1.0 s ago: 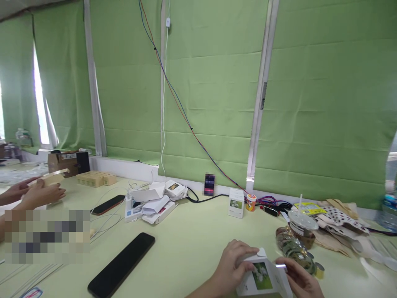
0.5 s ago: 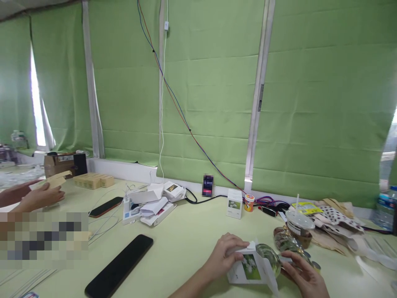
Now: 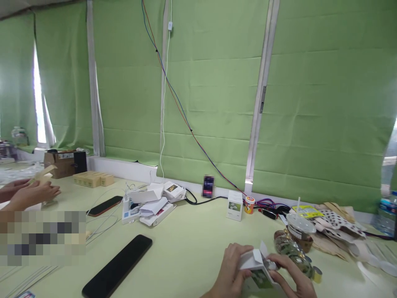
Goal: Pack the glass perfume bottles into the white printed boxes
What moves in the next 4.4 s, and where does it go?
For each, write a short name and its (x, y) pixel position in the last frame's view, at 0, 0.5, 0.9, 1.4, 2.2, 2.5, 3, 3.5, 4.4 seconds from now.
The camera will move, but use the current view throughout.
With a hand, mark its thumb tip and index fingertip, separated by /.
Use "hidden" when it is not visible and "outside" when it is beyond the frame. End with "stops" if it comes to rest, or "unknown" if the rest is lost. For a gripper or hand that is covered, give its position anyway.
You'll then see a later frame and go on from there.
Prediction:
white printed perfume box: (256, 267) (243, 260) (245, 263) (240, 252) (247, 258) stops
left hand: (252, 271)/(254, 251) (237, 254)/(240, 235) (240, 258)/(244, 239) (234, 260)/(233, 236) (241, 268)/(235, 237) (241, 267)/(233, 237) (234, 265)/(237, 240) (237, 263)/(242, 248) (237, 266)/(241, 251)

